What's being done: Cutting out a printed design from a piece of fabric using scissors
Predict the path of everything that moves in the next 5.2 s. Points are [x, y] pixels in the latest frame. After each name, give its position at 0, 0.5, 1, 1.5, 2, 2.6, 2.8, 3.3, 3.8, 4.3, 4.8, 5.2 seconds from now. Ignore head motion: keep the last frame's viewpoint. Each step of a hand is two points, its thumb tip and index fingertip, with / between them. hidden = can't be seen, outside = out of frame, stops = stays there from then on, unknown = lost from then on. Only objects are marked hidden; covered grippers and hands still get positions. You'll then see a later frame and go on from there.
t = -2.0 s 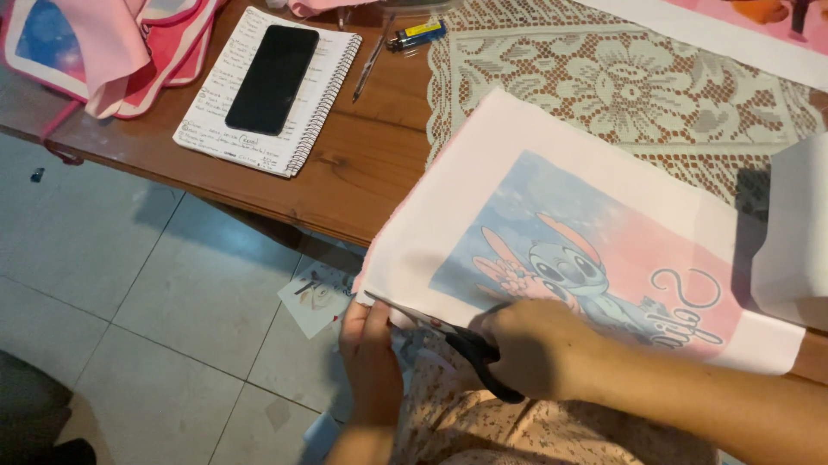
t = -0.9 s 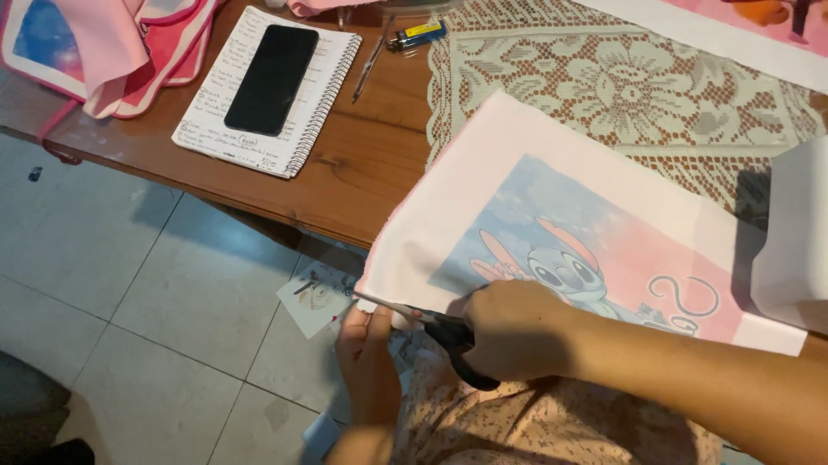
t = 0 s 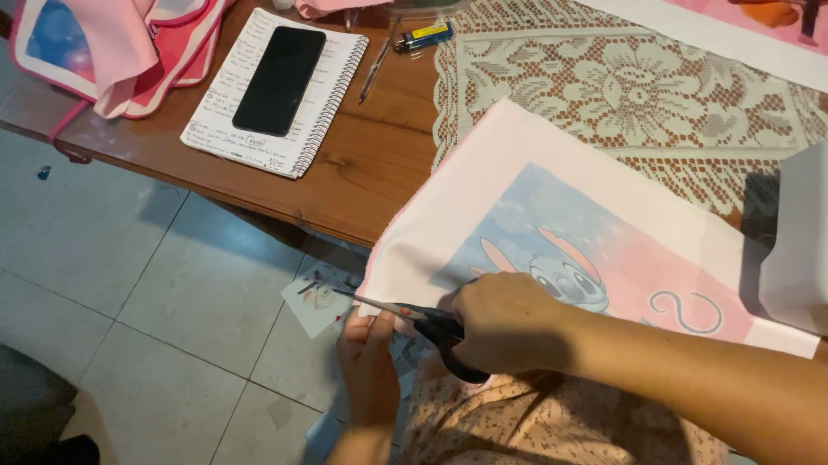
white fabric with pink and blue Stitch print: [586, 276] [587, 277] [582, 275] [576, 260] [556, 245] [547, 190] [569, 189] [551, 171] [541, 149] stops
scissors with black and red handles: [414, 314] [415, 316] [417, 320] [422, 339] [521, 206] [461, 131] [453, 126] [461, 108] [694, 385] [647, 421] [570, 387] [569, 391]
left hand: [388, 312]/[402, 327] [391, 311]/[399, 330] [402, 323]/[408, 326] [303, 305]/[292, 283] [438, 275]/[421, 236] [471, 293]/[452, 251] [518, 322]/[505, 268] [524, 311]/[529, 273] [541, 329]/[550, 334] [557, 364]/[529, 374] [539, 367]/[517, 368] [532, 352]/[515, 362]
right hand: [448, 347]/[457, 338] [459, 341]/[487, 345] [458, 349]/[483, 340] [491, 346]/[492, 339] [540, 262]/[573, 232] [473, 179]/[504, 142] [474, 173]/[502, 130] [462, 168]/[492, 115] [682, 450]/[704, 431] outside [579, 419]/[619, 439] [568, 417]/[616, 446]

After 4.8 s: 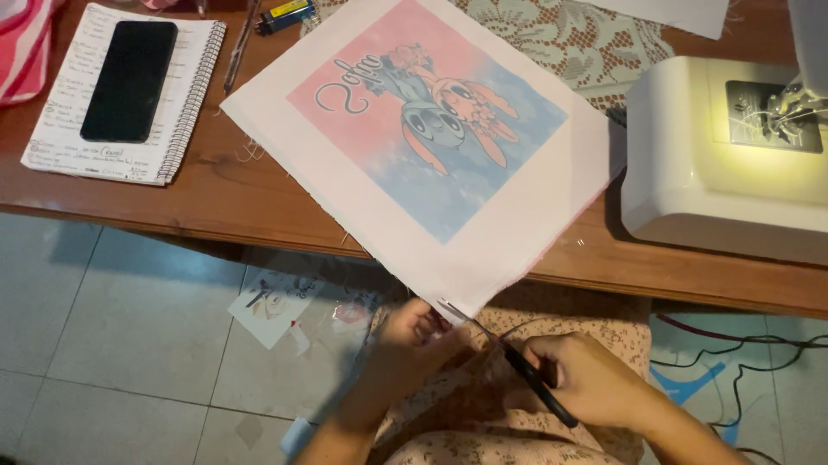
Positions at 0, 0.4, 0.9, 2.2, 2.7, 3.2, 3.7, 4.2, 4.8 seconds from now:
white fabric with pink and blue Stitch print: [427, 116] [428, 116] [431, 119] [434, 135] [437, 139] [440, 146] [443, 151] [442, 153] [443, 163]
left hand: [466, 331]/[449, 337] [458, 319]/[448, 331] [466, 323]/[442, 341] [461, 331]/[448, 337] [457, 322]/[458, 339] [464, 331]/[473, 346] [445, 316]/[433, 331] [449, 322]/[446, 330] [457, 335]/[467, 340]
right hand: [513, 372]/[550, 383] [502, 372]/[547, 389] [519, 383]/[569, 397] [519, 382]/[558, 395] [503, 388]/[552, 391] [519, 377]/[550, 390] [525, 382]/[556, 392] [510, 388]/[555, 391] [496, 393]/[541, 380]

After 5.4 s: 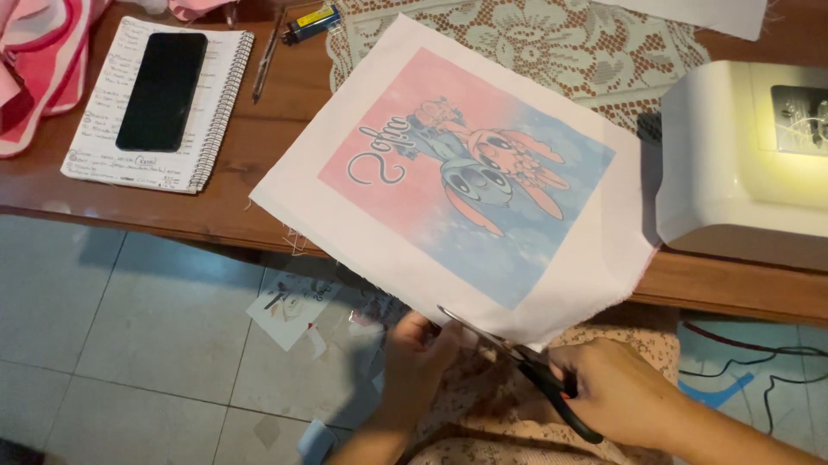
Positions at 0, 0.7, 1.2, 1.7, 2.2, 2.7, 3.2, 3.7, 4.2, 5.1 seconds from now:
white fabric with pink and blue Stitch print: [466, 174] [468, 180] [474, 187] [474, 189] [473, 189] [475, 192] [478, 195] [476, 198] [477, 201] [484, 205]
scissors with black and red handles: [517, 353] [504, 346] [504, 346] [513, 351] [507, 348] [502, 344] [493, 340] [489, 343] [478, 337] [471, 334]
left hand: [459, 326]/[465, 337] [469, 333]/[472, 346] [481, 344]/[472, 355] [454, 327]/[453, 331] [453, 327]/[459, 342] [466, 333]/[477, 346] [469, 340]/[475, 340] [440, 326]/[447, 335] [441, 327]/[445, 337] [450, 335]/[451, 345]
right hand: [540, 385]/[577, 398] [520, 386]/[563, 388] [507, 406]/[563, 387] [519, 412]/[570, 392] [516, 400]/[568, 391] [521, 385]/[561, 381] [516, 378]/[558, 377] [523, 382]/[551, 377] [515, 378]/[543, 370] [491, 388]/[534, 368]

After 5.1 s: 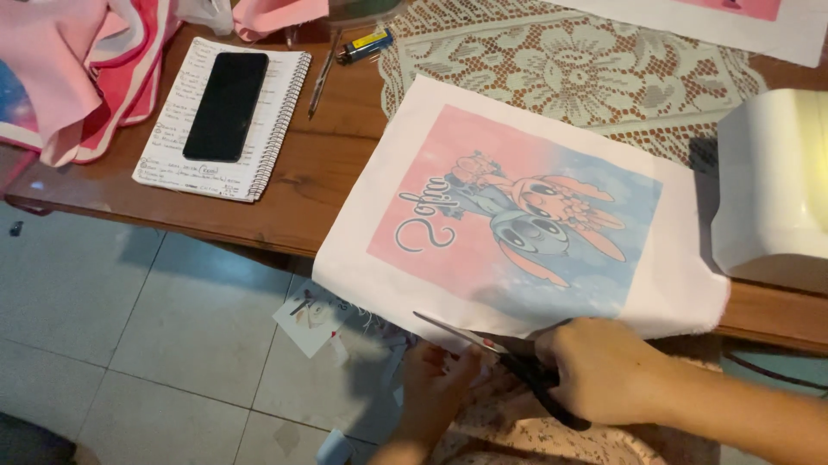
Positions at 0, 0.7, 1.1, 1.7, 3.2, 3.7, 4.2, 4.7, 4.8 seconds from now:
scissors with black and red handles: [498, 347] [496, 348] [488, 344] [475, 340] [440, 330] [431, 331] [419, 328] [409, 325] [407, 324]
left hand: [476, 347]/[476, 357] [444, 333]/[446, 329] [445, 333]/[446, 332] [450, 334]/[455, 337] [454, 340]/[450, 353] [452, 353]/[453, 351] [448, 359]/[453, 358] [449, 347]/[458, 329] [449, 347]/[458, 350]
right hand: [518, 403]/[561, 385] [512, 403]/[557, 387] [499, 402]/[549, 384] [494, 404]/[534, 383] [466, 383]/[486, 358] [427, 404]/[476, 365] [449, 366]/[468, 354] [423, 374]/[460, 348] [429, 368]/[458, 349]

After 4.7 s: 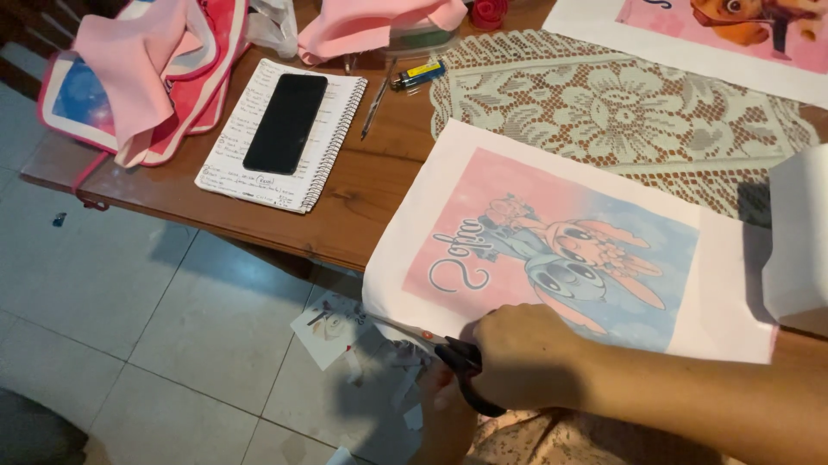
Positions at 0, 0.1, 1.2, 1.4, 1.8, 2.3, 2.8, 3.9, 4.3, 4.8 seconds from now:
white fabric with pink and blue Stitch print: [550, 258] [550, 258] [548, 261] [547, 263] [545, 268] [545, 269] [536, 264] [543, 238] [549, 229] [553, 220]
scissors with black and red handles: [437, 340] [436, 339] [412, 331] [408, 331] [404, 336] [406, 339] [398, 361] [563, 95] [576, 96] [593, 90]
left hand: [474, 366]/[483, 349] [473, 367]/[482, 370] [465, 371]/[468, 363] [474, 375]/[463, 355] [486, 380]/[478, 365] [492, 375]/[474, 360] [423, 367]/[427, 362] [432, 284]/[430, 246] [496, 276]/[482, 234] [481, 280]/[473, 234]
right hand: [449, 390]/[486, 368] [455, 385]/[484, 368] [446, 374]/[456, 355] [427, 378]/[450, 355] [423, 384]/[451, 359] [447, 365]/[457, 354] [468, 371]/[460, 356] [592, 112]/[621, 91] [616, 118]/[628, 108] [551, 279]/[602, 229]

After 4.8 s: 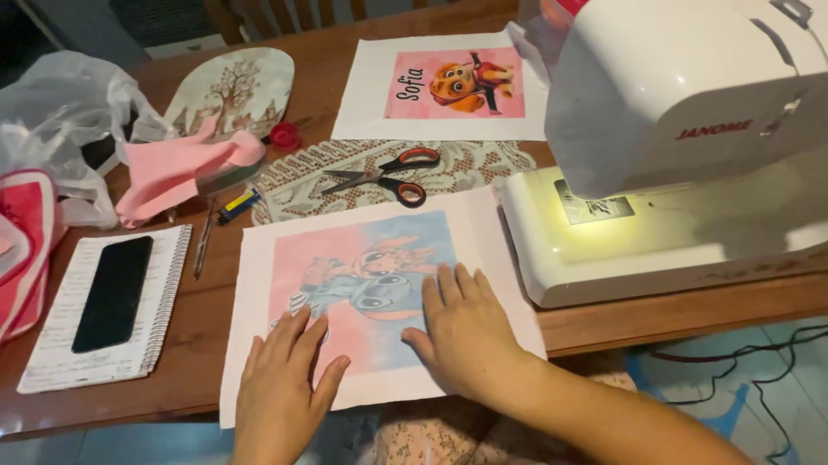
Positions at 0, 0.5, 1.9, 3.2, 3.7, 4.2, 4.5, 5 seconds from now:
blue lighter with yellow label: [238, 205] [236, 204] [341, 443] [295, 430] [313, 420] [324, 433] [296, 429] [295, 427]
left hand: [343, 360]/[325, 321] [235, 241]/[230, 231] [123, 291]/[119, 289] [132, 292]/[135, 301] [131, 289]/[134, 297] [121, 295]/[126, 296] stops
right hand: [403, 333]/[427, 275] [449, 346]/[471, 275] [341, 450]/[342, 452] [289, 389]/[285, 439] [308, 386]/[305, 436] [315, 410]/[331, 450] [286, 408]/[299, 443] [285, 407]/[297, 442]

